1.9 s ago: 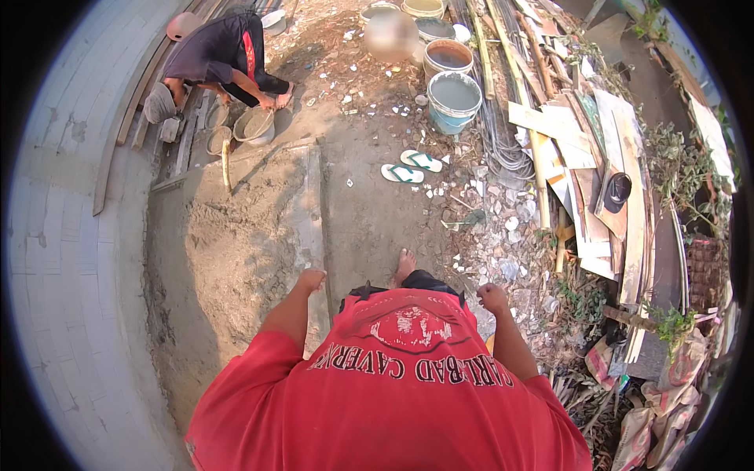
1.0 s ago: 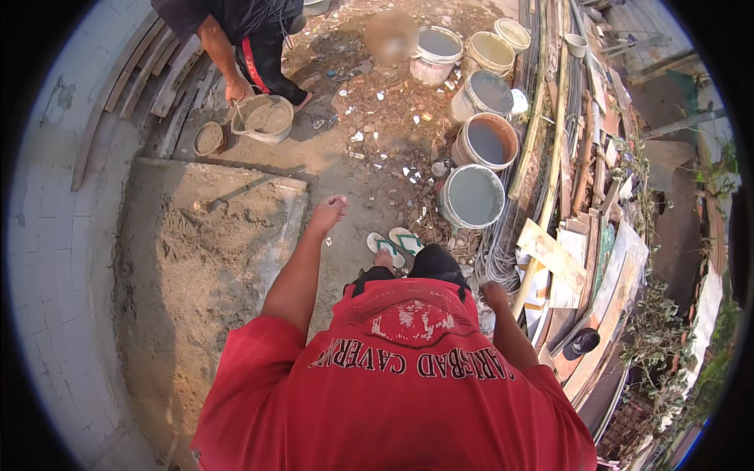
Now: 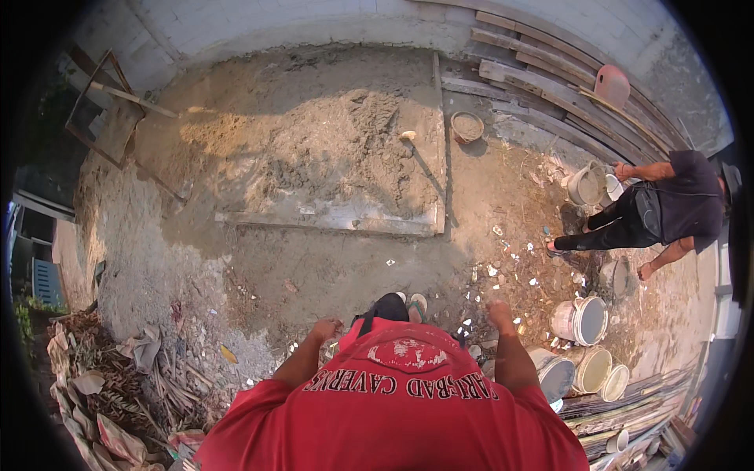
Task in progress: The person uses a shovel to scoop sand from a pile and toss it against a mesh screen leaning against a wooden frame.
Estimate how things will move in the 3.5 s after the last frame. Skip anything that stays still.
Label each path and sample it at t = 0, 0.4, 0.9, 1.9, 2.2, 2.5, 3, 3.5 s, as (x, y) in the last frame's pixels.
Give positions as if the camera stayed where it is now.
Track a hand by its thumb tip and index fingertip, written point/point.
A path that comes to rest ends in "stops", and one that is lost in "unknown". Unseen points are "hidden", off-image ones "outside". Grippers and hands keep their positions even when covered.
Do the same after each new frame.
left hand: (340, 320)/(343, 324) (311, 358)/(317, 359) (260, 323)/(264, 319) (152, 286)/(156, 285) (134, 284)/(138, 283) (123, 276)/(127, 276) (93, 265)/(95, 265) (104, 289)/(105, 288)
right hand: (488, 309)/(491, 307) (384, 268)/(390, 268) (274, 256)/(279, 252) (104, 277)/(107, 276) (156, 234)/(160, 229) (154, 216)/(158, 212) (105, 230)/(108, 228) (101, 225)/(103, 223)

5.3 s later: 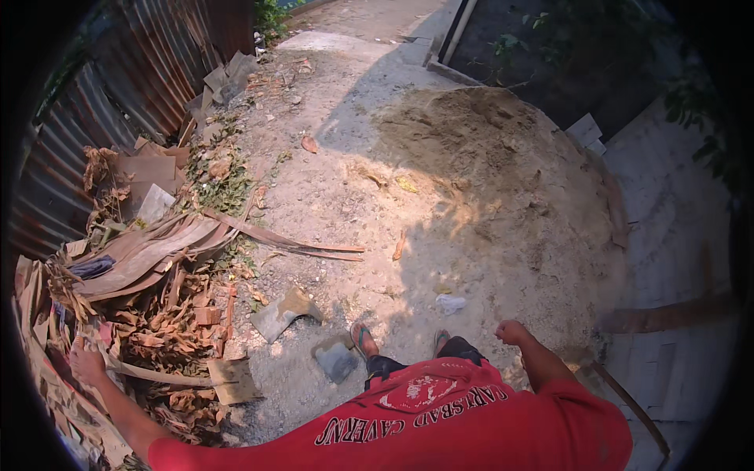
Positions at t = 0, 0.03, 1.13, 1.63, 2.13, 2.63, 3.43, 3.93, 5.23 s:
wooden-handled shovel with D-grip: (171, 379) (169, 381) (332, 133) (447, 156) (465, 169) (471, 144) (469, 114) (460, 150) (406, 168)
left hand: (90, 344)/(77, 339) (88, 345)/(76, 343) (439, 53)/(432, 59) (482, 113)/(483, 114) unknown
right hand: (496, 335)/(501, 335) (492, 335)/(497, 334) (444, 199)/(440, 205) (474, 154)/(470, 159) (492, 157)/(492, 166) (504, 121)/(501, 122) (485, 66)/(489, 70) (515, 77)/(512, 81) (450, 172)/(440, 168)

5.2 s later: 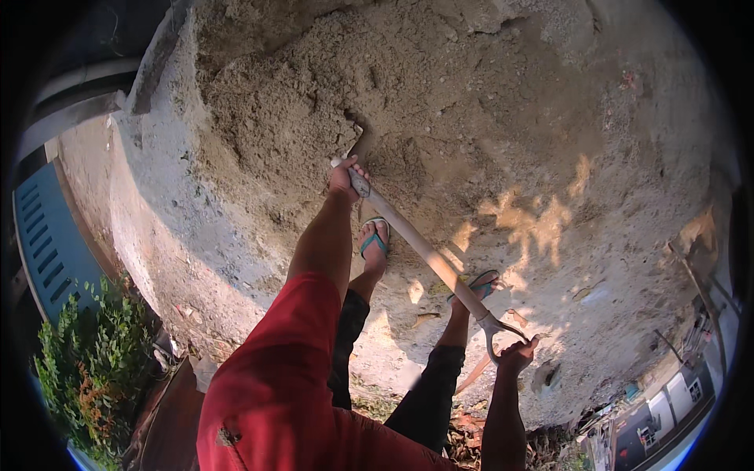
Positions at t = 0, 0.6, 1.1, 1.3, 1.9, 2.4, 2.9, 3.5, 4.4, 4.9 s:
wooden-handled shovel with D-grip: (415, 240) (424, 357) (563, 348) (691, 311) (703, 354) (475, 405) (328, 443) (333, 390) (384, 351) (363, 332)
left hand: (356, 157)/(355, 163) (315, 265)/(318, 278) (557, 197)/(553, 205) unknown
right hand: (537, 338)/(518, 342) (566, 395)/(568, 395) (568, 415)/(555, 416) (586, 399)/(573, 394) (583, 409)/(562, 404) (545, 444)/(533, 442) (495, 458)/(479, 457) (396, 426)/(385, 431) (414, 449)/(418, 449) (397, 415)/(386, 416)

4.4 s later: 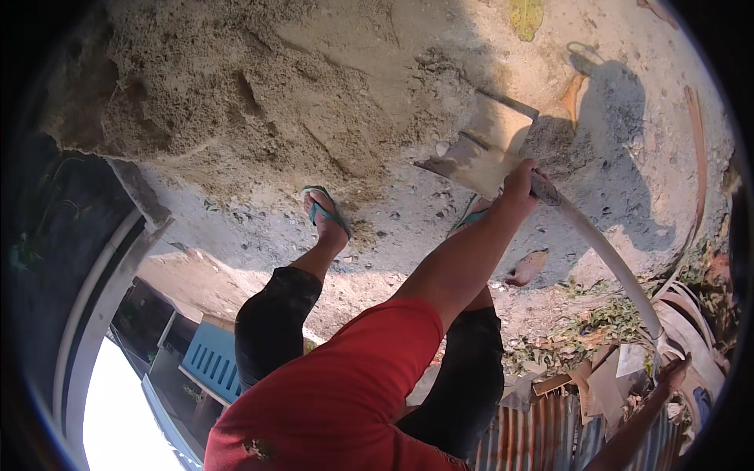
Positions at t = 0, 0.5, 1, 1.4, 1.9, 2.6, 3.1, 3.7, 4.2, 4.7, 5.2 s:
wooden-handled shovel with D-grip: (571, 215) (495, 194) (390, 195) (455, 412) hidden hidden hidden hidden hidden hidden outside
left hand: (536, 160)/(535, 164) (412, 112)/(411, 120) (292, 113)/(291, 119) (247, 229)/(255, 240) (147, 132)/(157, 140) unknown
right hand: (679, 365)/(683, 359) (646, 324)/(629, 337) (570, 298)/(556, 311) (678, 418)/(657, 431) unknown

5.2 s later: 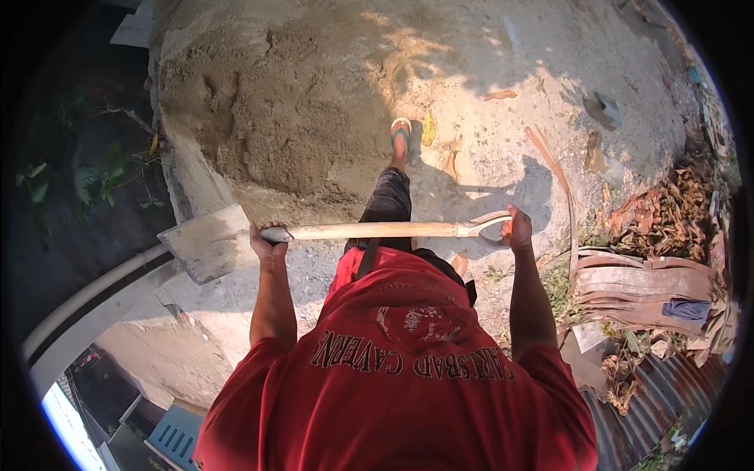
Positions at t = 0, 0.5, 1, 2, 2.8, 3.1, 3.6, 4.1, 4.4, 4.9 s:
wooden-handled shovel with D-grip: (342, 231) (366, 284) (414, 299) (447, 273) (361, 261) (341, 276) (338, 232) (378, 113) (400, 67) outside
left hand: (253, 218)/(262, 223) (319, 229)/(319, 236) (391, 262)/(390, 266) (418, 246)/(419, 248) (330, 228)/(329, 231) (304, 238)/(303, 243) (275, 215)/(275, 218) (292, 153)/(293, 154) (311, 113)/(312, 112) outside
right hand: (510, 206)/(507, 217) (485, 342)/(477, 353) (503, 364)/(494, 374) (551, 323)/(544, 332) (456, 310)/(447, 320) (463, 321)/(454, 332) (511, 217)/(507, 237) (520, 32)/(530, 58) outside/(538, 23) (566, 20)/(570, 34)

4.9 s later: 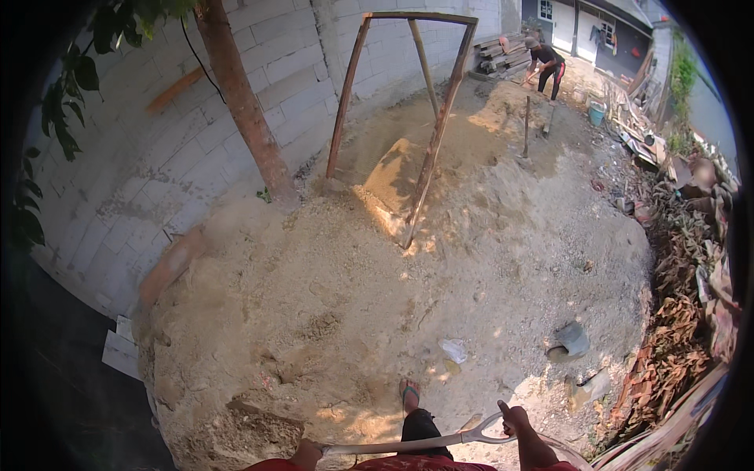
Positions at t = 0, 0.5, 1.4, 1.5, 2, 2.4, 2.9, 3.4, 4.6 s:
wooden-handled shovel with D-grip: (377, 447) (355, 203) outside outside outside outside outside outside outside
left hand: (315, 414)/(318, 417) (336, 125)/(327, 131) outside outside outside outside outside outside outside
right hand: (499, 401)/(504, 419) (421, 326)/(412, 347) (480, 442)/(499, 437) (457, 455)/(475, 450) outside outside outside unknown

